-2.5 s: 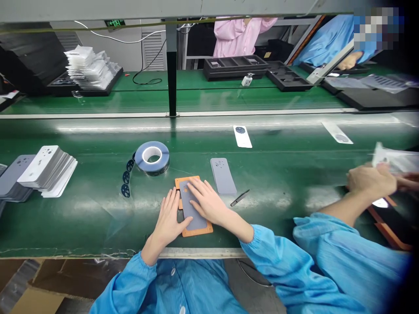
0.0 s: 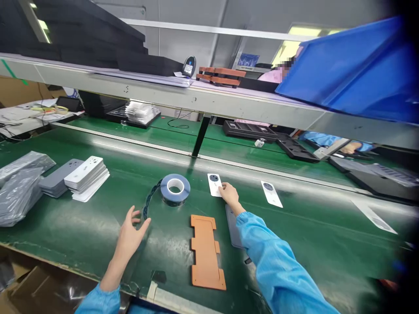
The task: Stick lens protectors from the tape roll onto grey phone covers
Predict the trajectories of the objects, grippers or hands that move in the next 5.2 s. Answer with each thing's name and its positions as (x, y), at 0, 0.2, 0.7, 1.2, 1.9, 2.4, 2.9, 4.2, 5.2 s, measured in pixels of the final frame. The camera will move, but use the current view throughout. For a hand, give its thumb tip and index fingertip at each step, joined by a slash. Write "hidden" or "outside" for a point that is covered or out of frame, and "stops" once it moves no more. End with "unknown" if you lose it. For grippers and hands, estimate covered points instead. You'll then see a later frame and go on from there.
grey and white phone cover: (215, 185) (214, 184) (251, 192) stops
grey and white phone cover: (233, 227) (233, 227) (233, 227) (233, 227) (233, 227) (233, 227) (233, 227) (236, 225) (212, 249)
round black lens protector: hidden (150, 215) (163, 223) (202, 226) (204, 228) (204, 228) (204, 228) (204, 229) hidden
left hand: (148, 218)/(137, 206) (152, 218)/(151, 211) (167, 229)/(166, 222) (155, 224)/(147, 211) (198, 227)/(192, 228) (197, 228)/(192, 229) (198, 229)/(191, 228) (194, 235)/(191, 232) (198, 256)/(193, 235)
right hand: (220, 188)/(221, 184) (214, 188)/(214, 185) (169, 220)/(164, 216) (203, 224)/(202, 228) (210, 230)/(208, 225) (210, 230)/(209, 226) (209, 230)/(212, 228) (236, 221)/(234, 205) (217, 229)/(211, 221)

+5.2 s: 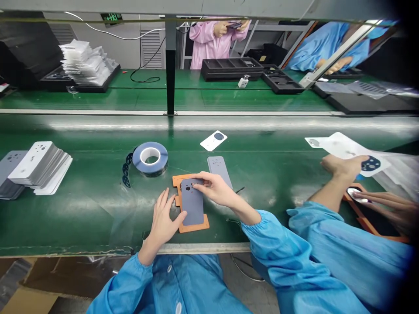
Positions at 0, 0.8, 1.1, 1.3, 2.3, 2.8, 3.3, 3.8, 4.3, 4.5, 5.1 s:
grey and white phone cover: (192, 202) (187, 199) (187, 197) (186, 199) (163, 207) (177, 174) (185, 159) (198, 133) stops
round black lens protector: hidden hidden hidden hidden (163, 188) (174, 161) (183, 149) (197, 126) stops
round black lens protector: hidden hidden hidden hidden hidden hidden hidden (149, 188) (151, 194) (168, 198) (186, 194)
left hand: (183, 211)/(176, 195) (182, 214)/(176, 196) (180, 214)/(177, 196) (181, 213)/(177, 196) (169, 196)/(172, 199) (158, 198)/(158, 192) (128, 196)/(116, 187) (150, 197)/(149, 187) (151, 204)/(150, 187) (143, 203)/(142, 188) (172, 199)/(181, 207)
right hand: (194, 184)/(188, 178) (178, 216)/(178, 193) (172, 210)/(176, 186) (173, 206)/(177, 185) (184, 207)/(179, 198) (190, 178)/(188, 171) unknown

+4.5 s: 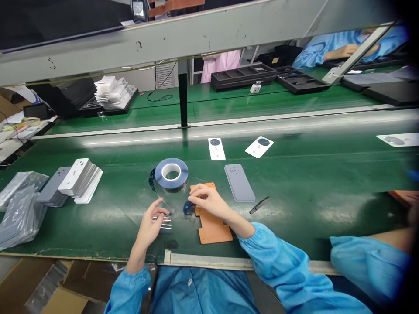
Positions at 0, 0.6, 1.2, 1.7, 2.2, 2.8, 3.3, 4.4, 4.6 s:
grey and white phone cover: (240, 183) (240, 183) (240, 183) (240, 183) (240, 183) (240, 183) (240, 183) (239, 177) (221, 202)
round black lens protector: (189, 208) (206, 204) (198, 203) (205, 199) stops
left hand: (164, 213)/(162, 199) (192, 209)/(202, 218) (196, 202)/(198, 207) (194, 198)/(190, 199) (199, 198)/(195, 200) (199, 199)/(194, 200) (200, 199)/(194, 200) (194, 217)/(190, 206) (200, 224)/(193, 206)
right hand: (188, 198)/(190, 202) (212, 204)/(208, 197) (212, 201)/(209, 198) (210, 197)/(208, 194) (209, 194)/(210, 193) (209, 193)/(214, 193) (211, 195)/(215, 193) (240, 166)/(238, 157) (225, 183)/(220, 175)

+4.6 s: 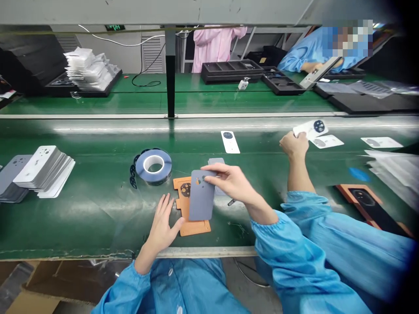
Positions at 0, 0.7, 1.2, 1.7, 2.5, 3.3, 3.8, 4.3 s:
grey and white phone cover: (202, 195) (192, 205) (189, 203) (188, 203) (168, 210) (188, 144) (210, 140) (210, 140)
round black lens protector: (186, 189) hidden hidden hidden (167, 192) (187, 134) (208, 133) (208, 133)
round black lens protector: hidden hidden hidden hidden hidden hidden (144, 188) (157, 201)
left hand: (181, 216)/(175, 198) (186, 217)/(177, 199) (183, 218)/(178, 199) (184, 218)/(178, 200) (163, 200)/(171, 197) (133, 199)/(127, 191) (143, 196)/(143, 189) (155, 208)/(155, 196)
right hand: (206, 176)/(202, 168) (194, 191)/(187, 179) (176, 220)/(181, 195) (173, 201)/(179, 183) (186, 214)/(179, 204) (197, 149)/(198, 146) (189, 152)/(189, 153) (156, 199)/(150, 192)

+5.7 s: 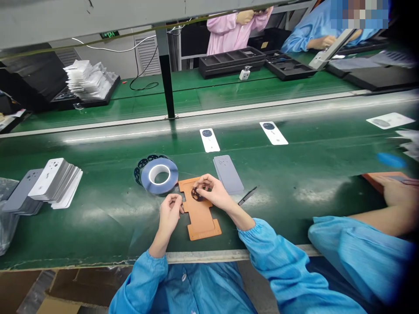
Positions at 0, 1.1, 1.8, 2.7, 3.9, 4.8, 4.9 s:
grey phone cover: (228, 174) (228, 174) (228, 174) (228, 174) (227, 173) (199, 211) (199, 210)
left hand: (182, 195)/(181, 199) (186, 195)/(184, 198) (186, 194)/(184, 199) (188, 195)/(183, 199) (183, 207)/(183, 204) (195, 223)/(182, 202) (195, 223)/(182, 202)
right hand: (197, 190)/(200, 184) (196, 187)/(197, 181) (197, 186)/(197, 182) (197, 185)/(201, 181) (223, 168)/(223, 154) (200, 192)/(191, 185) (201, 192)/(189, 185)

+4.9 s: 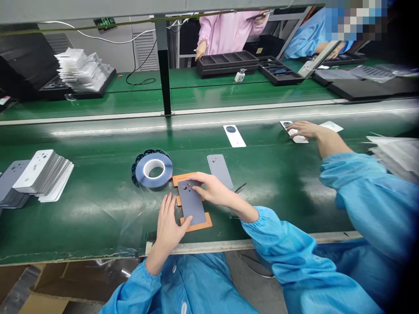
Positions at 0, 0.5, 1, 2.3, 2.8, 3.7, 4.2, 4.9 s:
right hand: (194, 186)/(184, 179) (183, 233)/(182, 204) (174, 208)/(179, 184) (185, 176)/(185, 179) (186, 175)/(185, 180) (187, 190)/(183, 183) (188, 209)/(181, 194) (177, 211)/(180, 188)

